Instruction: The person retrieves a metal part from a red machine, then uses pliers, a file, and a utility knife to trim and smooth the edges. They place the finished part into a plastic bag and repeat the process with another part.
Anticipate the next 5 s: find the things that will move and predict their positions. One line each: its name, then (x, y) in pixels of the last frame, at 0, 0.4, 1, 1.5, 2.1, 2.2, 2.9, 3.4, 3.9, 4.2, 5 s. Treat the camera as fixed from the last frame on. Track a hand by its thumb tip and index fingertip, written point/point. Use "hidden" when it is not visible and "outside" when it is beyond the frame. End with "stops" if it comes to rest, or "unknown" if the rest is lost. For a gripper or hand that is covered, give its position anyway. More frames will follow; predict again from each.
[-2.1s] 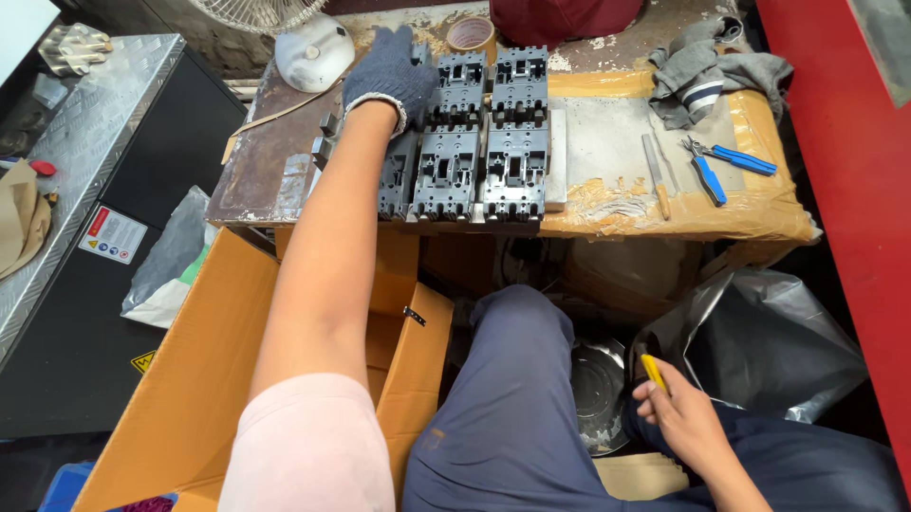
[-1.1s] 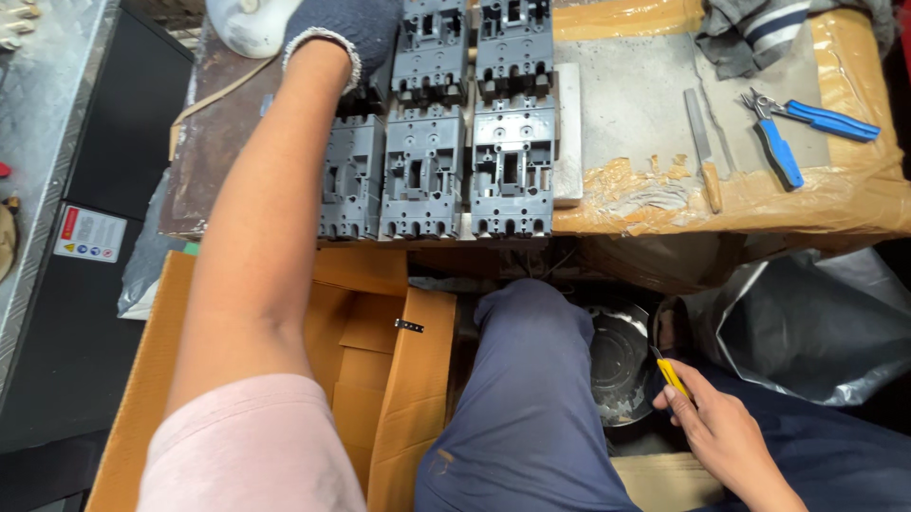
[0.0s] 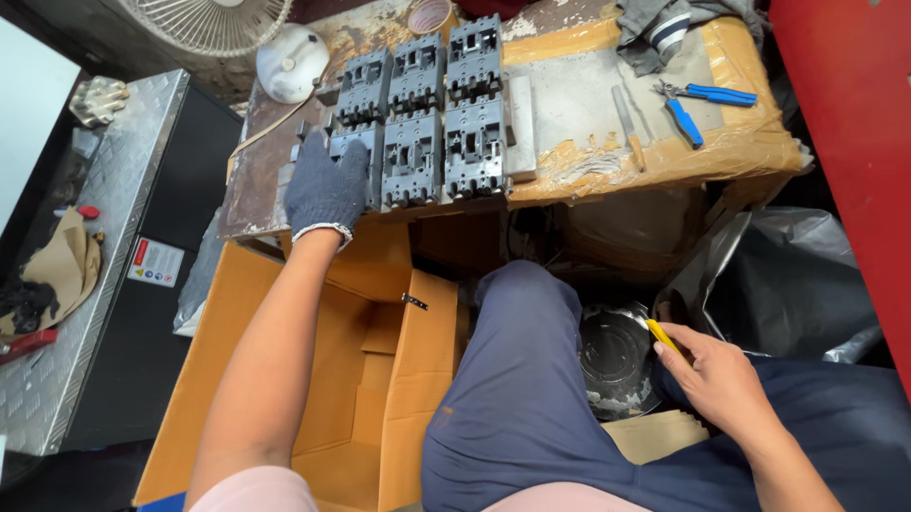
yellow utility knife: (665, 338) (683, 328) (724, 357) (614, 169) stops
gray molded breaker housing: (356, 164) (328, 152) hidden hidden hidden hidden (699, 329) (643, 306) (666, 316) (654, 295) (673, 339)
clear plastic bag: hidden hidden hidden hidden hidden hidden (751, 384) (768, 378) (733, 385) (714, 344) (771, 365)
left hand: (362, 150)/(321, 134) (354, 166)/(273, 121) (675, 415)/(670, 396) (677, 406)/(672, 393) (674, 395)/(666, 385) (674, 392)/(666, 382) (691, 322)/(701, 319) (622, 307)/(671, 300) (642, 308)/(672, 304) (636, 291)/(656, 275) (654, 330)/(691, 331)
right hand: (659, 348)/(663, 325) (685, 346)/(687, 320) (729, 354)/(723, 332) (677, 242)/(654, 229) (662, 236)/(669, 231) (662, 238)/(668, 232) (762, 389)/(739, 367) (774, 378)/(748, 356) (737, 367)/(701, 362) (726, 357)/(714, 343) (821, 336)/(784, 354)

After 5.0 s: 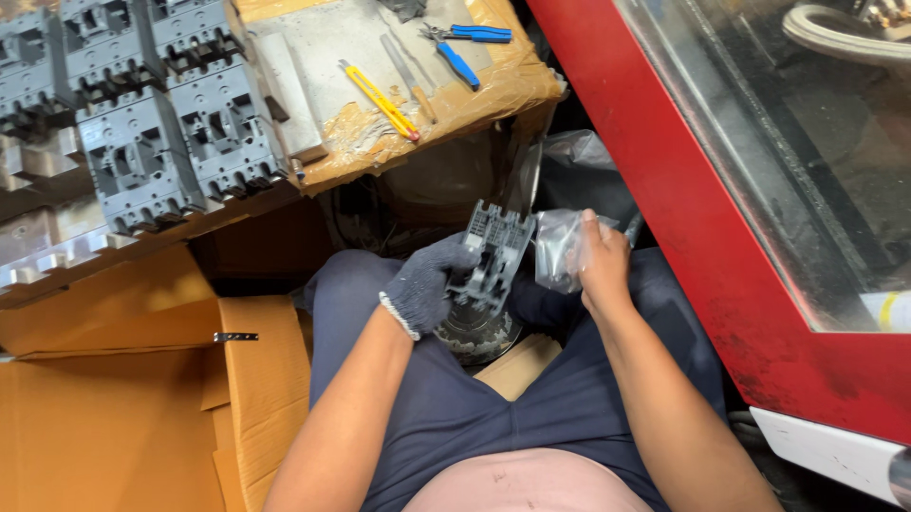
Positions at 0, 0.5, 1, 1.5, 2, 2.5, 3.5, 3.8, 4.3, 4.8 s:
gray molded breaker housing: (491, 257) (523, 315) (514, 304) (509, 298) (512, 280) (509, 273) (505, 275) (535, 249) (520, 253) (514, 303)
clear plastic bag: (564, 249) (557, 238) (561, 218) (571, 232) (543, 248) (547, 240) (534, 230) (537, 241) (522, 245) (514, 291)
left hand: (473, 257)/(503, 245) (511, 307)/(546, 258) (503, 291)/(531, 247) (495, 286)/(521, 241) (504, 275)/(523, 236) (499, 278)/(505, 214) (504, 244)/(515, 242) (497, 241)/(517, 241) (535, 280)/(523, 242) (498, 244)/(513, 230)
right hand: (588, 213)/(570, 236) (593, 212)/(575, 228) (609, 213)/(585, 211) (607, 211)/(586, 212) (565, 230)/(542, 237) (571, 226)/(552, 234) (525, 259)/(538, 266) (553, 232)/(562, 246) (546, 246)/(557, 254) (547, 239)/(527, 244)

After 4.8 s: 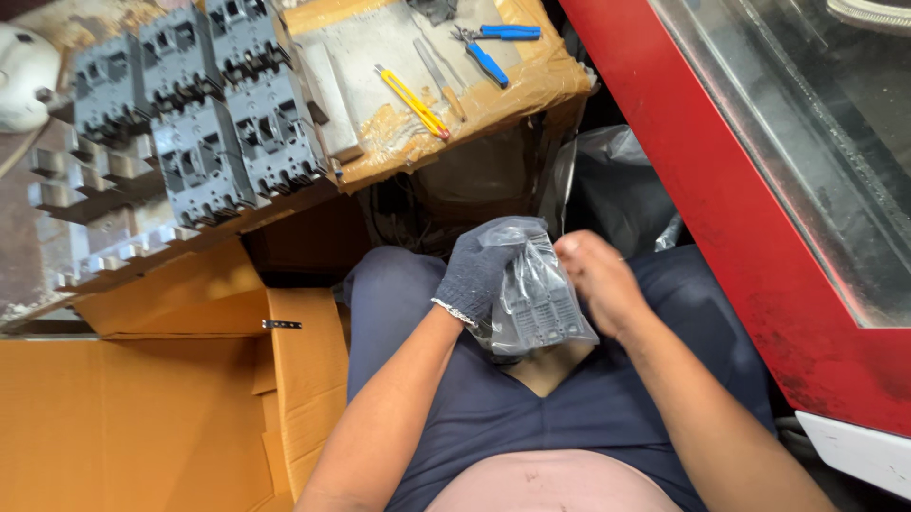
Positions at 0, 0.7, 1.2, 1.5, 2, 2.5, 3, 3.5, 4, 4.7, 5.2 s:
gray molded breaker housing: (537, 299) (546, 287) (365, 324) (166, 377) (313, 406) (280, 427) hidden hidden hidden hidden hidden
clear plastic bag: (537, 287) (549, 282) (364, 321) (165, 374) (315, 408) (277, 428) hidden hidden hidden hidden hidden
left hand: (520, 241)/(535, 227) (525, 273)/(530, 233) (383, 350)/(376, 333) (164, 400)/(170, 400) (314, 398)/(311, 396) (309, 399)/(301, 396) (309, 388)/(299, 383) (223, 347)/(200, 323) (551, 291)/(549, 285) (550, 287)/(547, 282) (544, 281)/(542, 278)
right hand: (570, 236)/(550, 241) (540, 284)/(532, 262) (479, 345)/(472, 305) (504, 314)/(499, 299) (517, 329)/(522, 315) (509, 323)/(516, 307) (503, 304)/(503, 286) (549, 243)/(546, 229) (607, 231)/(604, 222) (573, 230)/(569, 218) (519, 290)/(517, 263)

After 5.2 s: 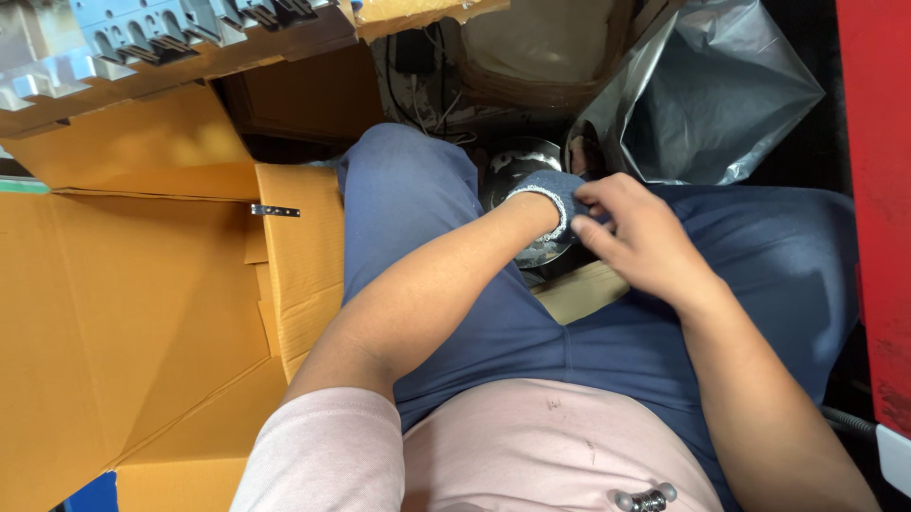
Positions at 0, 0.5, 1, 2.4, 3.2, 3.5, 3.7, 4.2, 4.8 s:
left hand: (587, 219)/(583, 215) (595, 233)/(591, 227) (603, 222)/(616, 204) (609, 234)/(625, 215) (600, 231)/(600, 225) (599, 230)/(591, 230) (596, 228)/(587, 229) (593, 221)/(584, 218) (596, 227)/(594, 216)
right hand: (578, 223)/(583, 191) (570, 218)/(572, 189) (582, 196)/(583, 174) stops

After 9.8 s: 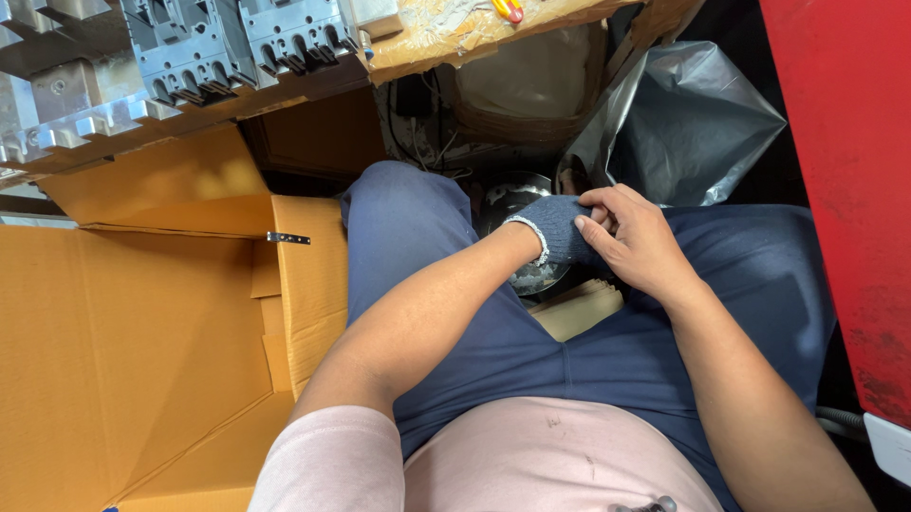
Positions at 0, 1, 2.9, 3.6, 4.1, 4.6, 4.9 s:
red sliding machine door with window: (854, 185) outside outside outside outside outside outside
gray molded breaker housing: hidden hidden hidden (704, 314) (630, 266) (579, 200) (539, 177)
left hand: (600, 243)/(593, 231) (738, 180)/(747, 148) outside outside outside (602, 246)/(585, 155) (516, 148)/(566, 125)
right hand: (579, 224)/(581, 204) outside outside (717, 345)/(721, 333) (651, 334)/(660, 317) (656, 233)/(665, 212) outside

